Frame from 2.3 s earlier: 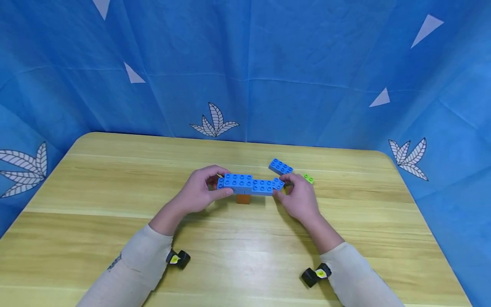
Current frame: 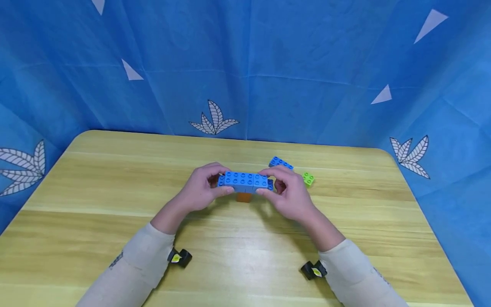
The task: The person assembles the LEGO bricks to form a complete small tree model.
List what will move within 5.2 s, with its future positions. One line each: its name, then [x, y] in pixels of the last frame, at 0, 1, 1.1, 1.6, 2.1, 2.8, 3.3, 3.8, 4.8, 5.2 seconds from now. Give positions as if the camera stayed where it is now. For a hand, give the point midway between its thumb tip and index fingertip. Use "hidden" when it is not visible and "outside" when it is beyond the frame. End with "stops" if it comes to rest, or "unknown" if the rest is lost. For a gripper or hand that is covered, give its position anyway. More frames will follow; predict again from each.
blue 2x4 brick: [281, 164] [281, 164] [281, 164] [279, 165] [276, 159] [259, 164] [253, 172] stops
left hand: [236, 181] [236, 181] [236, 181] [236, 181] [238, 180] [241, 179] [241, 178] [244, 169] stops
right hand: [259, 183] [292, 175] [292, 172] [287, 168] [282, 165] [271, 168] [263, 172] stops

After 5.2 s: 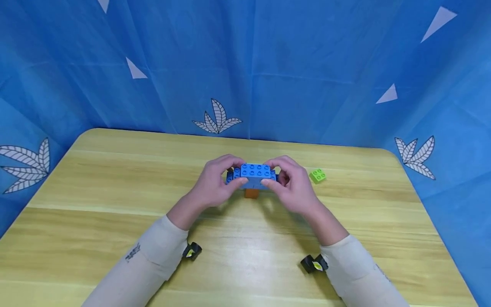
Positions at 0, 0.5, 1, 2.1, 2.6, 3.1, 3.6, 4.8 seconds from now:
lime green square brick: [318, 176] [318, 176] [318, 176] [317, 174] [301, 164] [275, 159] [260, 165] [259, 167]
right hand: [264, 173] [265, 173] [281, 177] [317, 174] [301, 164] [277, 161] [262, 166] [258, 167]

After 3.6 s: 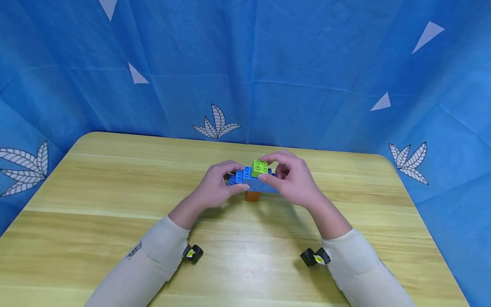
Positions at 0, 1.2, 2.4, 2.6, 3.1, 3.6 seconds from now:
blue and orange LEGO tree model: [254, 185] [254, 185] [254, 183] [254, 178] [251, 172] [250, 173]
small blue square brick: hidden hidden [270, 180] [269, 174] [265, 167] [263, 168]
blue 2x4 brick: [255, 177] [256, 180] [258, 178] [257, 172] [253, 159] [251, 161]
lime green square brick: [260, 168] [259, 170] [259, 168] [258, 162] [254, 150] [252, 154]
left hand: [250, 178] [250, 178] [235, 181] [234, 177] [232, 171] [231, 172]
right hand: [261, 169] [258, 171] [280, 183] [279, 180] [274, 174] [272, 176]

